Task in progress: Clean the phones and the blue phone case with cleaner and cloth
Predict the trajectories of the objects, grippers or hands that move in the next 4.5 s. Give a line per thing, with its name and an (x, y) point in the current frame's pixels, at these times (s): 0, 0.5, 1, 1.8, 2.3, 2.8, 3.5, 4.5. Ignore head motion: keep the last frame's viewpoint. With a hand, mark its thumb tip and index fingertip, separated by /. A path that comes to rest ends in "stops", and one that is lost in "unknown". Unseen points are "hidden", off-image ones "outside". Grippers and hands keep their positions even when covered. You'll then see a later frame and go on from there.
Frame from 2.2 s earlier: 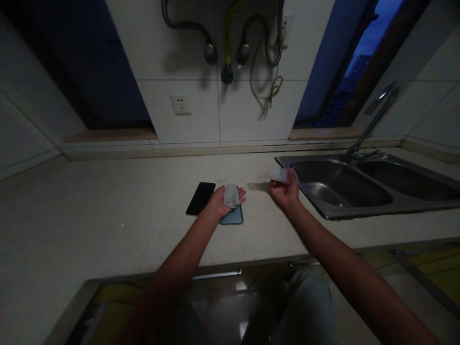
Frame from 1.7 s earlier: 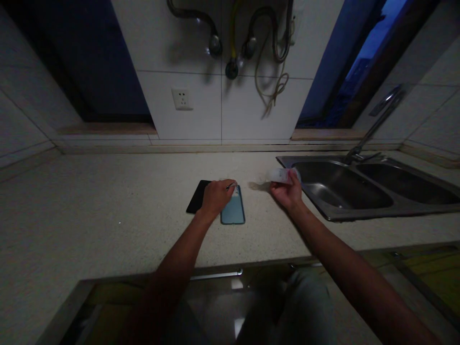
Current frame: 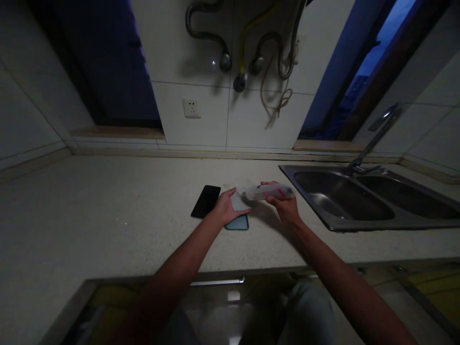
translucent cleaner bottle with pink label: (270, 194) (277, 188) (269, 197) (284, 187) (276, 190) (268, 196) (286, 191) (283, 192)
small white cloth: (241, 200) (240, 199) (239, 200) (233, 201) (240, 202) (240, 203) (238, 195) (235, 188)
left hand: (237, 190)/(244, 189) (236, 190)/(242, 189) (236, 189)/(244, 189) (236, 188)/(242, 191) (241, 188)/(249, 194) (243, 188)/(249, 194) (232, 180)/(240, 183) (236, 183)/(238, 177)
right hand: (266, 199)/(269, 186) (273, 192)/(276, 183) (265, 203)/(267, 189) (297, 180)/(292, 181) (276, 185)/(277, 187) (259, 199)/(263, 191) (277, 190)/(282, 187) (240, 198)/(242, 189)

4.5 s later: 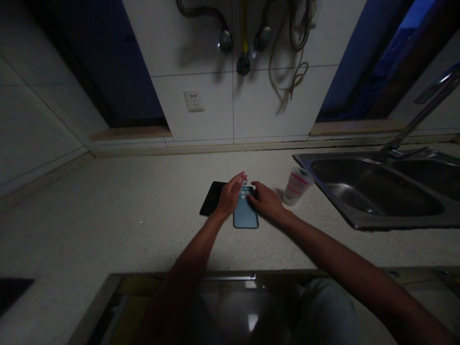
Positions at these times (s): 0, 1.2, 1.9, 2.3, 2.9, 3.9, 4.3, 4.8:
small white cloth: (242, 185) (249, 200) (248, 202) (250, 196) (246, 195) (253, 186) (243, 203) (251, 200)
blue cartoon phone case: (245, 208) (245, 208) (247, 209) (251, 207) (246, 204) (257, 211) (246, 201) (243, 199)
left hand: (243, 180)/(245, 174) (245, 194)/(248, 190) (241, 194)/(243, 189) (244, 194)/(241, 185) (241, 182)/(252, 183) (244, 182)/(267, 189) (231, 178)/(253, 182) (229, 179)/(249, 182)
right hand: (249, 195)/(251, 185) (257, 200)/(252, 190) (257, 200)/(252, 189) (259, 195)/(255, 184) (261, 185)/(259, 178) (253, 190)/(247, 187) (244, 210)/(239, 210) (254, 205)/(253, 205)

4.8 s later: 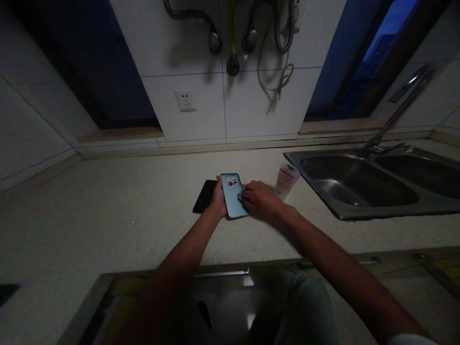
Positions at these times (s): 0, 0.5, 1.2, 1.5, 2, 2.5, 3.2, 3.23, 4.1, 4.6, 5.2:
small white cloth: (241, 196) (246, 184) (233, 209) (239, 213) (245, 189) (241, 193) (247, 200) (247, 200) (251, 183) (241, 201) (237, 190)
blue cartoon phone case: (234, 196) (245, 208) (243, 203) (234, 198) (243, 207) (247, 210) (236, 199) (235, 200) (246, 209) (243, 209) (247, 217)
left hand: (220, 177)/(240, 179) (237, 181)/(255, 190) (228, 180)/(246, 186) (220, 180)/(240, 182) (233, 180)/(248, 190) (232, 182)/(254, 191) (222, 177)/(240, 184) (224, 176)/(241, 184) (237, 180)/(248, 186) (229, 178)/(244, 182) (234, 181)/(253, 189)
right hand: (245, 201)/(244, 201) (252, 183)/(250, 185) (236, 216)/(238, 219) (241, 220)/(247, 222) (247, 191)/(246, 194) (240, 195)/(238, 196) (249, 204)/(253, 207) (250, 202)/(253, 204) (249, 184)/(247, 184) (241, 205)/(243, 207) (240, 193)/(238, 193)

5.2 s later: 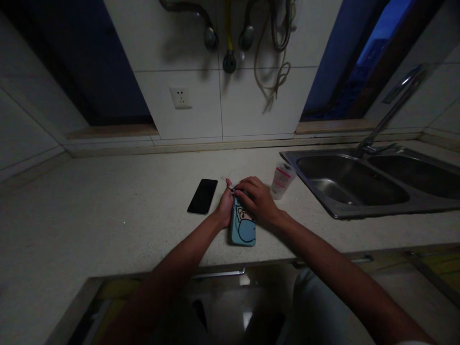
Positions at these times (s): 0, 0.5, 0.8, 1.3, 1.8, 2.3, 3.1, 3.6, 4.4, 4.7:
small white cloth: (233, 189) (237, 187) (239, 186) (242, 185) (235, 203) (226, 221) (242, 180) (232, 189) (238, 207) (245, 210)
blue cartoon phone case: (244, 217) (236, 203) (234, 204) (238, 207) (233, 203) (227, 196) (239, 214) (239, 215) (228, 201) (228, 202)
left hand: (230, 180)/(250, 189) (224, 177)/(239, 181) (222, 178)/(238, 179) (226, 178)/(243, 178) (217, 178)/(237, 178) (210, 178)/(229, 176) (234, 180)/(251, 185) (230, 177)/(242, 184) (211, 177)/(229, 179) (213, 175)/(228, 180)
right hand: (237, 193)/(234, 192) (230, 230)/(238, 231) (232, 219)/(246, 222) (243, 189)/(240, 186) (238, 207)/(242, 211) (231, 227)/(228, 225) (248, 182)/(242, 179) (240, 191)/(232, 187) (242, 211)/(245, 215) (239, 200)/(237, 203)

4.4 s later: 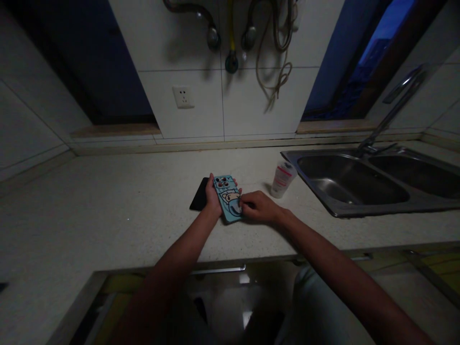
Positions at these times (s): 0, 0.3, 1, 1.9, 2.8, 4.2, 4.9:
small white cloth: (239, 204) (247, 207) (248, 183) (243, 193) (237, 198) (230, 210) (227, 204)
blue cartoon phone case: (229, 198) (229, 199) (243, 197) (246, 204) stops
white phone with black screen: (202, 195) (202, 195) (202, 195) (202, 194) (212, 185) (233, 189) (238, 193)
left hand: (213, 175)/(230, 177) (214, 174)/(229, 178) (241, 180)/(233, 174) (230, 184)/(225, 174) (210, 169)/(215, 178) (213, 172)/(235, 172) (219, 174)/(242, 175)
right hand: (243, 208)/(246, 212) (241, 198)/(238, 201) (244, 184)/(251, 183) (244, 197)/(240, 192) (240, 200)/(238, 200) (235, 211)/(238, 215) (235, 215)/(229, 215)

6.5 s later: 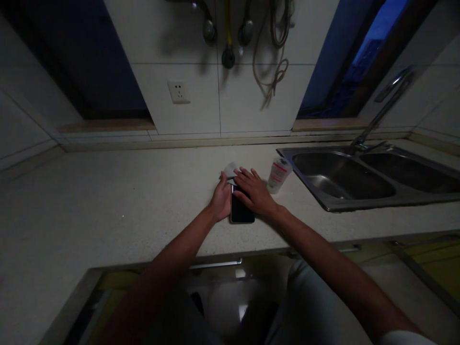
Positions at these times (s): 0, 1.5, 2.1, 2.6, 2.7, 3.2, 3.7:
small white cloth: (231, 172) (234, 197) (237, 170) (234, 167) (232, 170) (230, 177) (234, 185)
white phone with black screen: (241, 201) (219, 181) (233, 193) (230, 199) stops
left hand: (224, 172)/(246, 173) (202, 171)/(218, 164) (229, 172)/(240, 174) (231, 186)/(240, 184) (228, 187)/(239, 182) (226, 175)/(238, 179) (217, 170)/(243, 174)
right hand: (234, 194)/(229, 181) (241, 192)/(243, 201) (243, 186)/(237, 172) (240, 187)/(233, 174) (239, 188)/(232, 176) (236, 197)/(227, 188) (242, 188)/(236, 186)

